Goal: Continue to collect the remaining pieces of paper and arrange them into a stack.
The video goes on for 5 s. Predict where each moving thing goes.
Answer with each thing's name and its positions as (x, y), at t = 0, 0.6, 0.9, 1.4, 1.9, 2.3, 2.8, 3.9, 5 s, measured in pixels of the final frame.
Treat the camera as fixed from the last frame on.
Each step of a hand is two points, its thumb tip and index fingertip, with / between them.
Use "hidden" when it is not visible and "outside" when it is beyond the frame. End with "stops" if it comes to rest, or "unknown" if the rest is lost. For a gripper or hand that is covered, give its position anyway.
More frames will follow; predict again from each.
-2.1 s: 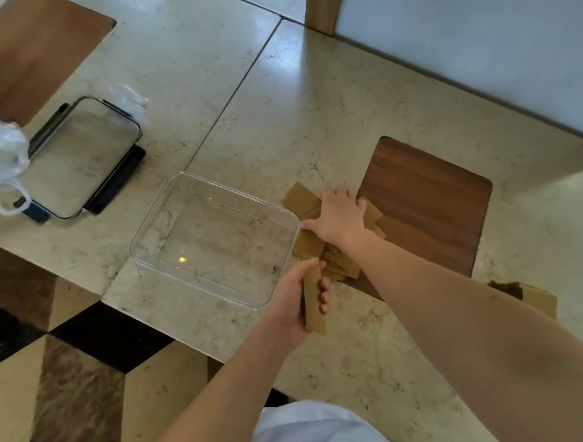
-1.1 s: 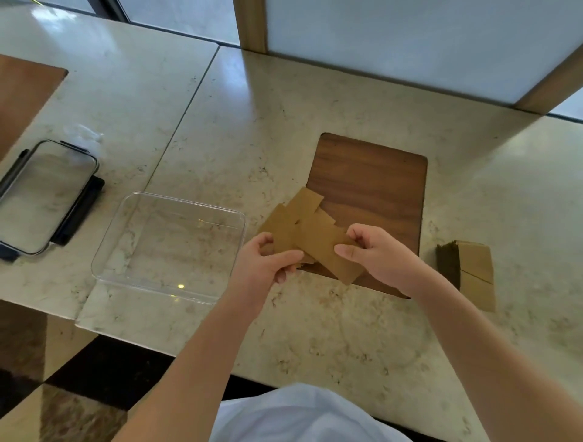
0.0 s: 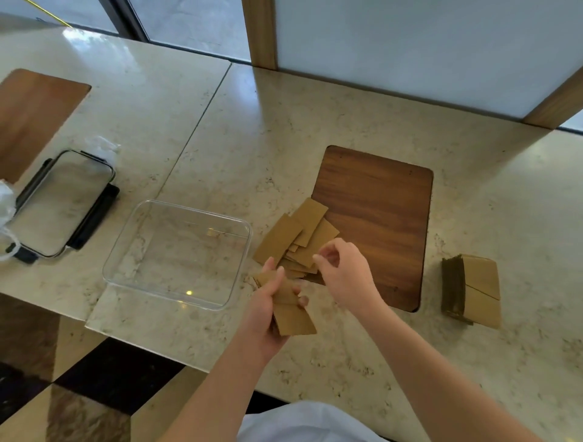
small stack of brown paper pieces: (286, 305) (272, 320) (274, 309) (291, 291) (284, 293) (303, 285) (319, 301) (314, 299) (305, 256)
brown paper piece: (278, 240) (271, 256) (288, 248) hidden hidden hidden hidden hidden hidden
brown paper piece: (308, 221) (308, 221) (308, 221) (313, 211) (312, 215) (324, 265) (351, 268) hidden hidden
brown paper piece: hidden hidden hidden hidden hidden (328, 226) (328, 226) (328, 228) (339, 242)
left hand: (288, 270)/(282, 257) (278, 297)/(282, 280) (263, 268)/(279, 272) (284, 266)/(291, 255) (283, 266)/(285, 256) (305, 247)/(306, 244) (335, 279)/(327, 260) (334, 282)/(333, 271) (339, 243)/(306, 223)
right hand: (311, 255)/(318, 254) (283, 249)/(284, 235) (311, 254)/(304, 248) (317, 210)/(328, 210) (315, 219)/(315, 220) (325, 260)/(316, 271) (364, 247)/(370, 249) (329, 218)/(351, 215) (340, 254)/(333, 255)

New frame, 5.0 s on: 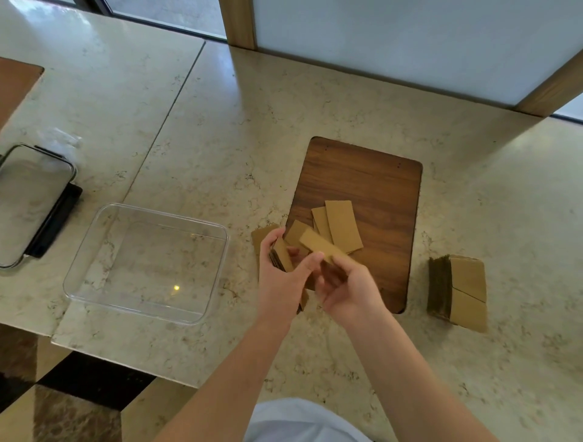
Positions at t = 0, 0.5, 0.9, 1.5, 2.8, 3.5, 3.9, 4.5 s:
small stack of brown paper pieces: (286, 266) (283, 266) (285, 278) (292, 287) (288, 289) (282, 287) (265, 314) (269, 311)
brown paper piece: (322, 223) (322, 223) (322, 223) (339, 231) hidden hidden hidden hidden
brown paper piece: (262, 242) (262, 242) (262, 242) (262, 242) (262, 242) (262, 242) (267, 249) (282, 297)
left hand: (322, 252)/(288, 228) (290, 238)/(283, 228) (288, 255)/(290, 236) (295, 251)/(297, 245) (286, 247)/(289, 250) (295, 261)/(288, 249) (268, 279)/(260, 275) (276, 279)/(267, 272)
right hand: (324, 260)/(318, 261) (335, 228)/(362, 230) (339, 226)/(342, 227) (336, 238)/(353, 229) (322, 247)/(349, 237) (287, 278)/(282, 288) (262, 252)/(286, 236) (283, 282)/(292, 286)

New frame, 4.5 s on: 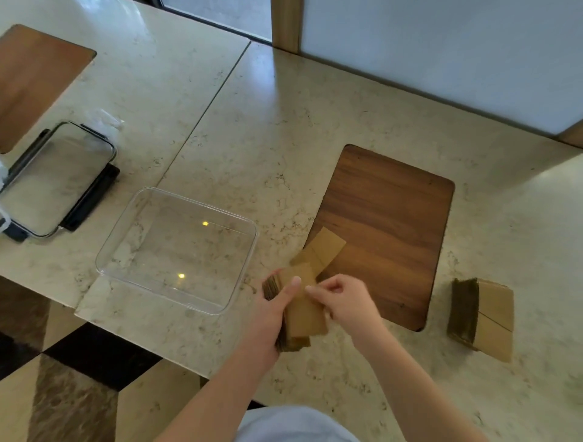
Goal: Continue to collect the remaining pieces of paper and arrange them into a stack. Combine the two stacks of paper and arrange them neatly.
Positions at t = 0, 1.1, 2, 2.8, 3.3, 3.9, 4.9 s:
small stack of brown paper pieces: (290, 312) (348, 330) (522, 370) (511, 308) (502, 316) (498, 318) hidden
thick stack of brown paper pieces: (483, 317) (483, 317) (483, 317) (483, 317) (483, 317) (490, 318) (416, 364)
brown paper piece: (318, 252) (357, 335) hidden hidden hidden hidden hidden
left hand: (301, 281)/(291, 273) (364, 297)/(361, 282) (547, 334)/(539, 329) (520, 303)/(498, 299) (535, 296)/(455, 272) (517, 312)/(479, 283) (414, 395)/(396, 316)
right hand: (306, 284)/(315, 290) (345, 300)/(347, 282) (551, 370)/(525, 350) (535, 329)/(527, 321) (553, 333)/(555, 331) (522, 327)/(470, 331) (413, 400)/(452, 332)

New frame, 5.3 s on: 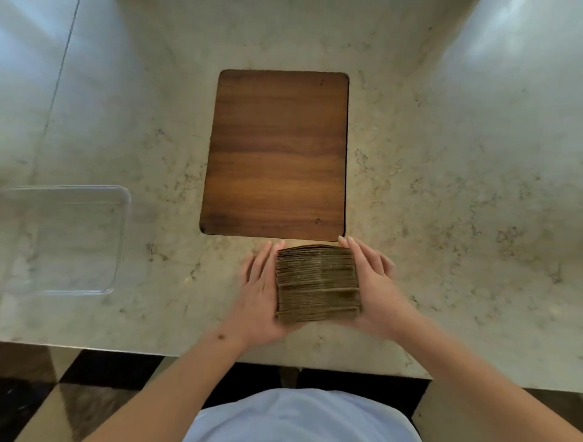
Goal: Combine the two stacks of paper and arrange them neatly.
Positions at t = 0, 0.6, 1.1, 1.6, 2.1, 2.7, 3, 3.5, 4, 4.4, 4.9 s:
thick stack of brown paper pieces: (317, 283) (310, 280) (309, 279) (312, 281) (314, 285) (317, 276) (311, 278) (313, 281) (296, 280) (293, 267) (135, 259)
left hand: (314, 314)/(281, 247) (306, 309)/(275, 243) (307, 313)/(265, 234) (278, 311)/(282, 245) (273, 316)/(283, 257) (297, 296)/(298, 234) (299, 299)/(303, 233) (301, 309)/(305, 248) (299, 304)/(293, 246) (295, 291)/(296, 237) (121, 276)/(152, 238)
right hand: (318, 318)/(343, 234) (311, 317)/(340, 238) (318, 316)/(344, 235) (322, 308)/(340, 242) (328, 314)/(333, 250) (325, 305)/(332, 234) (308, 304)/(320, 238) (308, 307)/(316, 246) (310, 303)/(307, 246) (303, 294)/(298, 240) (111, 277)/(147, 253)

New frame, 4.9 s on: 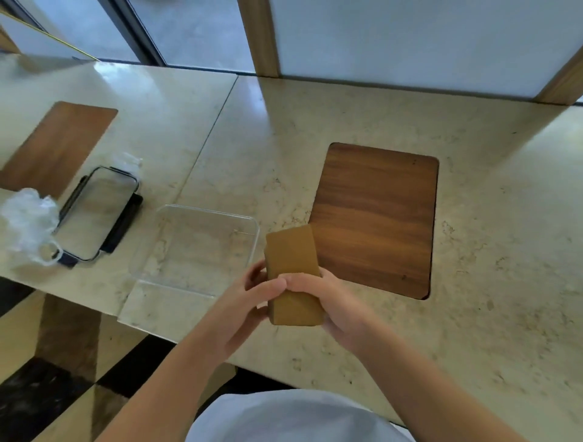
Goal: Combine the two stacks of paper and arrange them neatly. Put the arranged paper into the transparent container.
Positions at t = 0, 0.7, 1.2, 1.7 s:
thick stack of brown paper pieces: (294, 275) (171, 242) (172, 239) (167, 241)
left hand: (292, 285)/(285, 262) (160, 254)/(181, 242) (168, 219)/(183, 234) (164, 218)/(174, 215)
right hand: (277, 285)/(280, 273) (154, 242)/(164, 246) (155, 237)/(163, 241) (150, 236)/(165, 225)

